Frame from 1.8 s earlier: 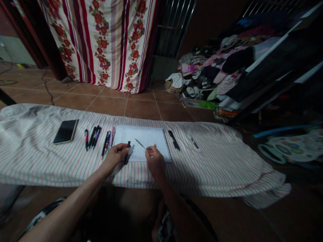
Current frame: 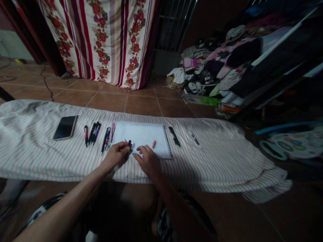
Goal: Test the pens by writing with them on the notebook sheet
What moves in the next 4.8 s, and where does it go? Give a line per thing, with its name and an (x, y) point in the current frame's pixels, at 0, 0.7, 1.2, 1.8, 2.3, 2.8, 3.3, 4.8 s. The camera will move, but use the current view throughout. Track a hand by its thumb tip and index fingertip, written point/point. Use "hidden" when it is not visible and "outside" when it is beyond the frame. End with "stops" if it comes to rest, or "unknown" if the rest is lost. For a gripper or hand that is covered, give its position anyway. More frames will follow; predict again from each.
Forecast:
thin pen ink refill: (131, 146) (129, 147) (130, 146) (142, 140) (140, 141) (141, 140) (140, 141) (146, 131)
left hand: (132, 148)/(132, 146) (130, 148)/(130, 146) (132, 148)/(132, 147) (133, 148)/(133, 146) (125, 149)/(128, 144) (122, 154)/(127, 148) (129, 152)/(132, 149) (134, 148)/(135, 145)
right hand: (136, 154)/(138, 151) (131, 156)/(130, 153) (136, 154)/(133, 152) (144, 147)/(143, 147) (142, 148)/(143, 147) (142, 148)/(143, 147) (144, 147)/(143, 146) (154, 137)/(153, 136)

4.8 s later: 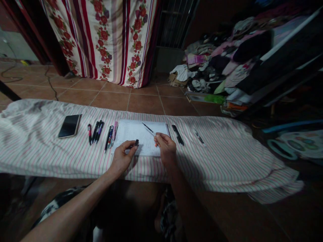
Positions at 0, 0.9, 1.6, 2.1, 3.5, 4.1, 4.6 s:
black pen barrel: (133, 145) (131, 145) (138, 141) (148, 143) (151, 152) stops
thin pen ink refill: (149, 129) (152, 130) (161, 133) (171, 143) (169, 141) (167, 140) (166, 140)
left hand: (137, 146)/(138, 143) (135, 146)/(136, 143) (141, 144)/(142, 140) (149, 145)/(153, 142) (155, 153)/(156, 150) stops
right hand: (157, 135)/(156, 134) (164, 135)/(164, 133) (173, 132)/(175, 132) (180, 131)/(180, 129) (182, 130)/(182, 128) (179, 130)/(179, 127) (176, 131)/(174, 127)

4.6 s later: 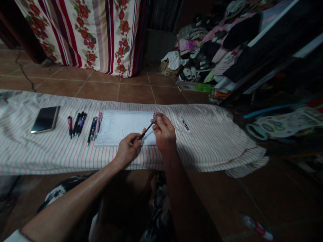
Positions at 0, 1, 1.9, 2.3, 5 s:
black pen barrel: (138, 139) (134, 138) (133, 136) (133, 135) (126, 186)
left hand: (141, 141)/(142, 138) (137, 140)/(139, 136) (135, 139)/(137, 135) (135, 138)/(136, 134) unknown
right hand: (158, 117)/(157, 114) (152, 121)/(151, 118) (145, 126)/(144, 123) (142, 127)/(139, 125) (137, 174)/(145, 159)

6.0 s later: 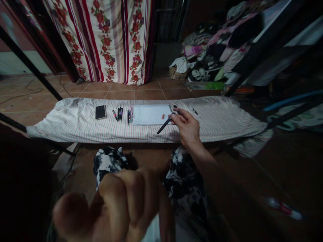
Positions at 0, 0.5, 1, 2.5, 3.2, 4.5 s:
black pen barrel: (165, 125) (160, 130) (158, 134) (148, 139) (150, 142) (159, 128)
right hand: (172, 115)/(174, 110) (164, 123)/(164, 114) (167, 125)/(160, 121) (159, 123)/(153, 126) (153, 127)/(169, 135) (169, 106)/(175, 114)

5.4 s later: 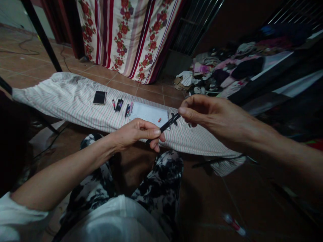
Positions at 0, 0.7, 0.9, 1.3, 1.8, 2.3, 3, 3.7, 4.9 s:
black pen barrel: (165, 128) (163, 129) (164, 132) (165, 135) (163, 127) (160, 123) (161, 122) (165, 121) (157, 115)
left hand: (164, 133)/(164, 142) (159, 136)/(159, 145) (158, 140)/(158, 147) (156, 143)/(150, 153) (158, 137)/(155, 148) (158, 131)/(160, 139) (164, 129)/(163, 137) (167, 117)/(172, 128) (162, 117)/(160, 117)
right hand: (175, 109)/(182, 118) (176, 121)/(174, 121) (174, 127)/(175, 128) (174, 127)/(180, 133) (172, 118)/(174, 120) (176, 117)/(171, 110) (169, 112)/(168, 109) (175, 104)/(179, 104) (163, 113)/(162, 113)

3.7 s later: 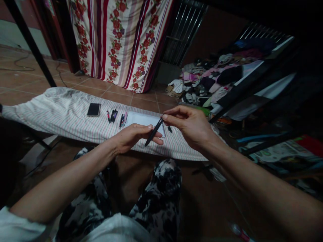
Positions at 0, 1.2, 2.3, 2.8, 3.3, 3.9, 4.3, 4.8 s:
black pen barrel: (154, 132) (149, 125) (145, 122) (147, 122) (146, 121) (146, 120) (144, 119) (144, 117)
left hand: (155, 128)/(162, 138) (154, 126)/(153, 126) (147, 123)/(146, 123) (149, 122)/(148, 121) (148, 122)/(148, 118) (148, 121)/(146, 117) (146, 118)/(146, 114) (147, 118)/(145, 114)
right hand: (161, 116)/(165, 115) (154, 122)/(153, 122) (149, 122)/(147, 120) (151, 121)/(149, 120) (155, 122)/(148, 118) (153, 121)/(147, 117) (150, 120)/(145, 114) (148, 119)/(145, 113)

